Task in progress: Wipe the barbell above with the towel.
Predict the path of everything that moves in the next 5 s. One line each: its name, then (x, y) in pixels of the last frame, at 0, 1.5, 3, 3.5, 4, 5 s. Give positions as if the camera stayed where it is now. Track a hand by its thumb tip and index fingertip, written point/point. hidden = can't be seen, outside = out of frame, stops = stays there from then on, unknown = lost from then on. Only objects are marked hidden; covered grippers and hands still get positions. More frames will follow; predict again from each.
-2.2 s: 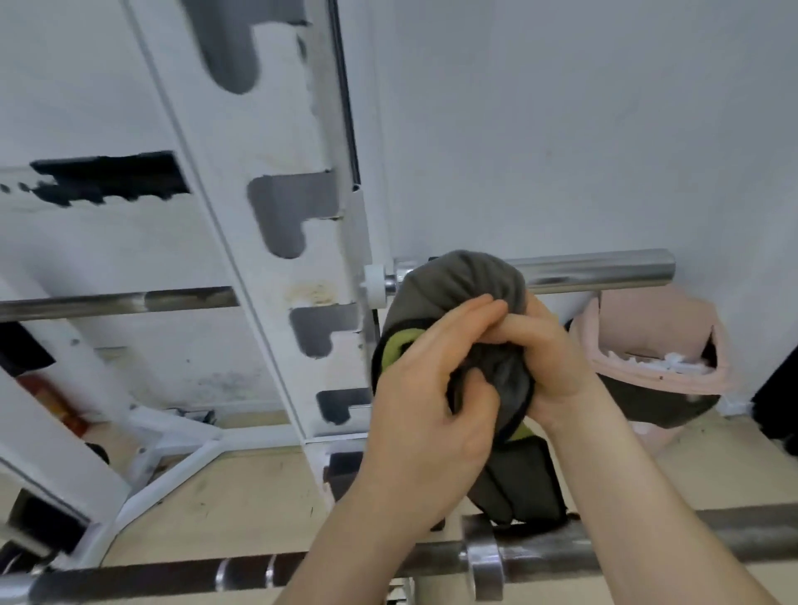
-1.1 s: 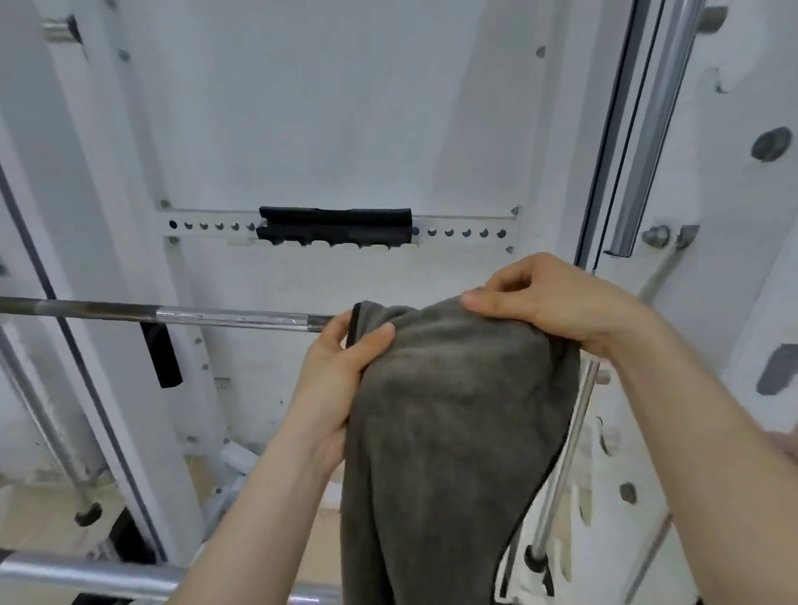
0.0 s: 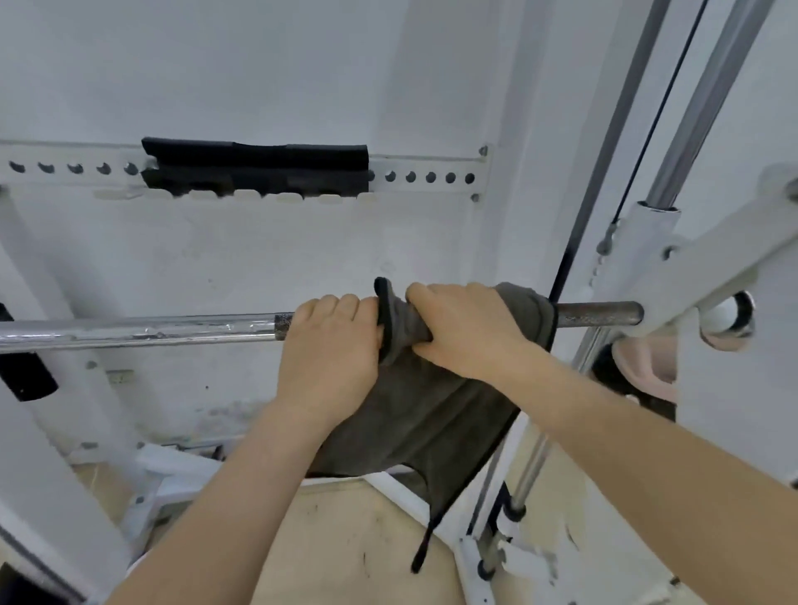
gray and green towel: (430, 399) (274, 372) (259, 394) (164, 379) (259, 363) outside
left hand: (374, 323)/(362, 329) (201, 328)/(213, 310) (243, 367)/(230, 321) (55, 340)/(99, 295) (267, 277)/(233, 329) outside
right hand: (412, 331)/(426, 316) (323, 354)/(328, 318) (269, 342)/(287, 329) (233, 312)/(255, 294) (296, 280)/(332, 323) (15, 299)/(63, 333)

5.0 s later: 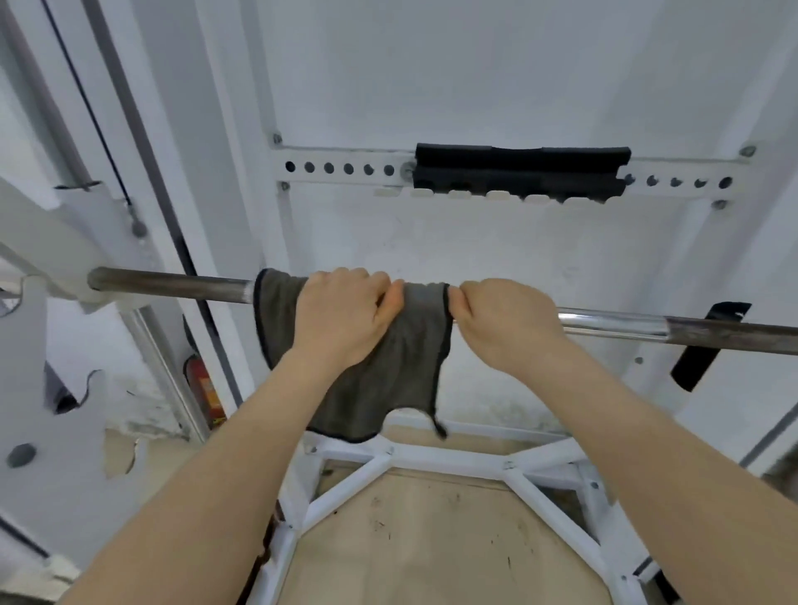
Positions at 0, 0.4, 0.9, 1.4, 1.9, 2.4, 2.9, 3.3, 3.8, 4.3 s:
gray and green towel: (380, 362) (295, 356) (399, 355) (549, 356) (487, 335) (512, 377) (459, 360) (375, 358) (590, 353) (603, 364)
left hand: (397, 279)/(371, 306) (300, 254)/(288, 300) (444, 297)/(444, 307) (431, 276)/(453, 264) (461, 275)/(438, 294) (404, 286)/(407, 320) (367, 305)/(376, 305) (283, 311)/(277, 293) (511, 319)/(525, 285) (541, 311)/(532, 289)
right hand: (453, 281)/(474, 313) (435, 283)/(453, 303) (441, 260)/(449, 287) (645, 218)/(667, 189) (481, 325)/(497, 289) (466, 234)/(480, 231) (397, 304)/(441, 297) (309, 314)/(330, 268) (610, 348)/(614, 333) (583, 310)/(606, 318)

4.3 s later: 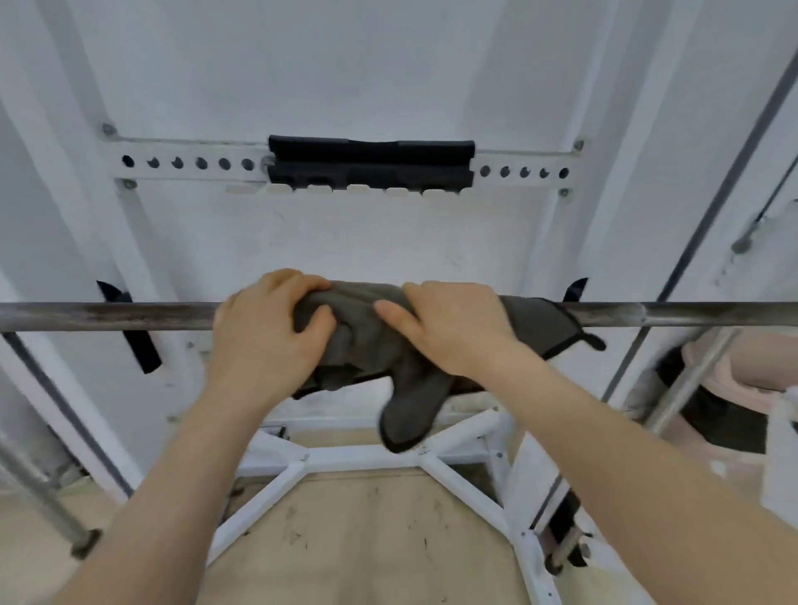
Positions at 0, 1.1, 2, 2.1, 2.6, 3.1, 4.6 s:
gray and green towel: (401, 355) (655, 340) (414, 369) (344, 367) (49, 370) outside (186, 341)
left hand: (328, 309)/(333, 286) (464, 280)/(451, 325) (307, 327)/(323, 288) (228, 337)/(240, 287) outside outside (161, 333)/(151, 306)
right hand: (377, 304)/(410, 309) (695, 290)/(686, 313) (337, 333)/(374, 307) (259, 339)/(294, 301) outside outside (250, 270)/(270, 310)

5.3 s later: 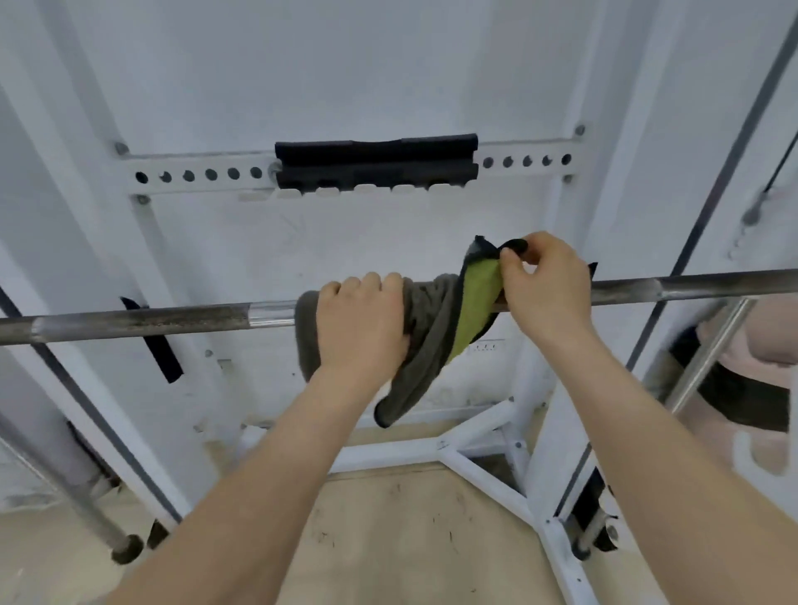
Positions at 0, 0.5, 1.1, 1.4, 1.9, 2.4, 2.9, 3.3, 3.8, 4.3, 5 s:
gray and green towel: (424, 324) (451, 321) (447, 332) (571, 345) (757, 315) (737, 317) (428, 331) (450, 347) (287, 347) (462, 343) outside
left hand: (392, 319)/(388, 301) (400, 311)/(386, 305) (395, 321)/(372, 300) (506, 316)/(499, 280) (735, 286)/(706, 264) (729, 283)/(710, 267) (356, 320)/(339, 296) (436, 320)/(436, 276) (253, 328)/(246, 284) (449, 354)/(465, 335) outside
right hand: (515, 248)/(510, 256) (488, 293)/(492, 282) (528, 248)/(523, 261) (667, 264)/(644, 277) outside (746, 309)/(752, 257) (515, 319)/(509, 275) (458, 325)/(463, 270) (278, 315)/(277, 281) (496, 322)/(472, 318) outside

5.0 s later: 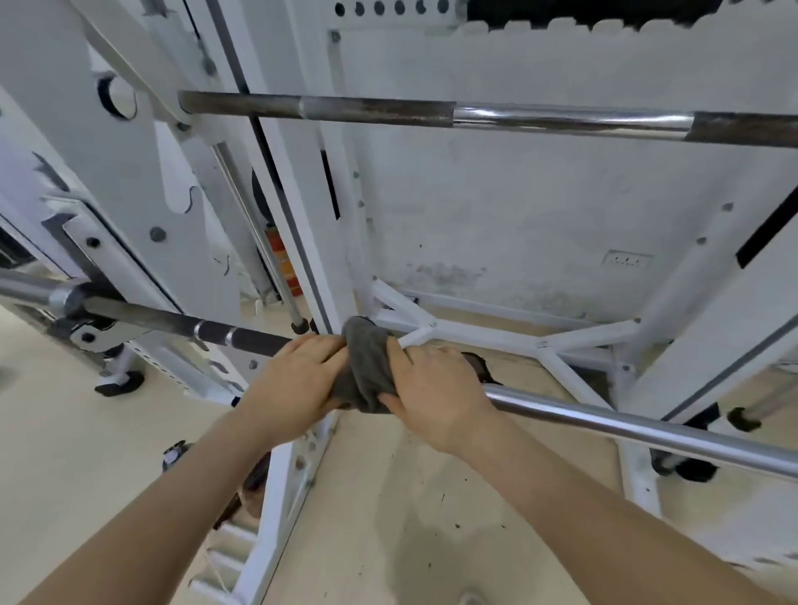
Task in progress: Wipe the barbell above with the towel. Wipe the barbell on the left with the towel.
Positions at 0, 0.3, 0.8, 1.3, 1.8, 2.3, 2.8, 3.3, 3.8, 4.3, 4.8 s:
gray and green towel: (368, 365) (385, 381) (85, 487) outside (13, 302) (47, 295) outside outside outside outside outside
left hand: (355, 396)/(360, 353) (332, 415)/(363, 371) (32, 454)/(84, 444) outside (61, 307)/(79, 263) (32, 295)/(54, 266) (10, 262)/outside outside (47, 265)/(65, 285) (59, 281)/(80, 290) outside
right hand: (377, 383)/(386, 326) (438, 422)/(420, 389) (94, 399)/(84, 423) outside (20, 285)/(44, 275) (41, 256)/(57, 265) (60, 275)/(50, 289) (27, 290)/(70, 282) (13, 313)/(55, 275) (5, 305)/(57, 261) outside/(22, 261)

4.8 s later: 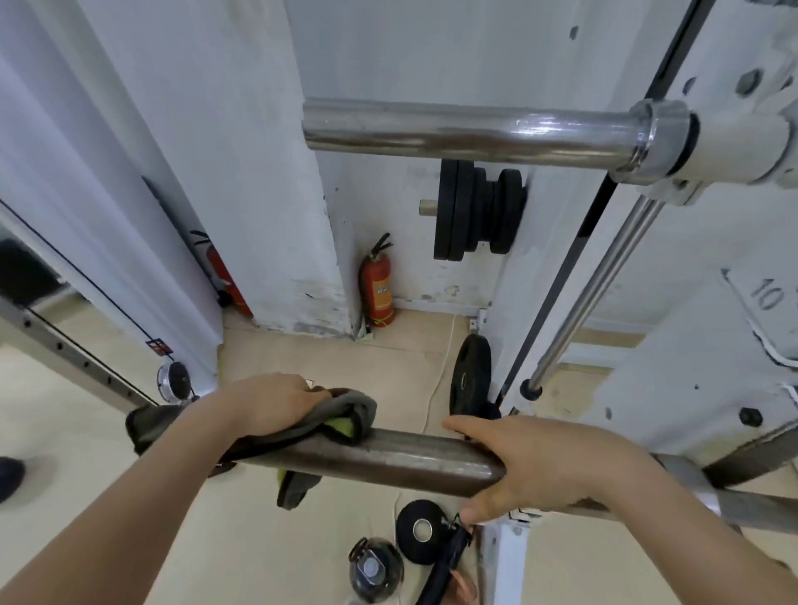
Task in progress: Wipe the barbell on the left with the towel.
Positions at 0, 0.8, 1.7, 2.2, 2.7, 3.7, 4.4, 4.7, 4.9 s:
gray and green towel: (281, 430) (333, 334) (357, 193) (357, 206) (339, 202) (391, 230) (393, 198) (381, 211) (436, 219)
left hand: (336, 387)/(317, 414) (331, 229)/(363, 238) (270, 88)/(279, 76) (372, 130)/(360, 78) (348, 169)/(365, 147) (445, 171)/(459, 79) (317, 96)/(340, 111) (325, 86)/(329, 126) (329, 119)/(340, 115)
right hand: (457, 516)/(432, 412) (317, 288)/(370, 217) (432, 120)/(409, 94) (364, 157)/(377, 116) (477, 173)/(479, 139) (485, 150)/(485, 113) (375, 85)/(397, 122) (349, 119)/(370, 111) (443, 79)/(464, 118)

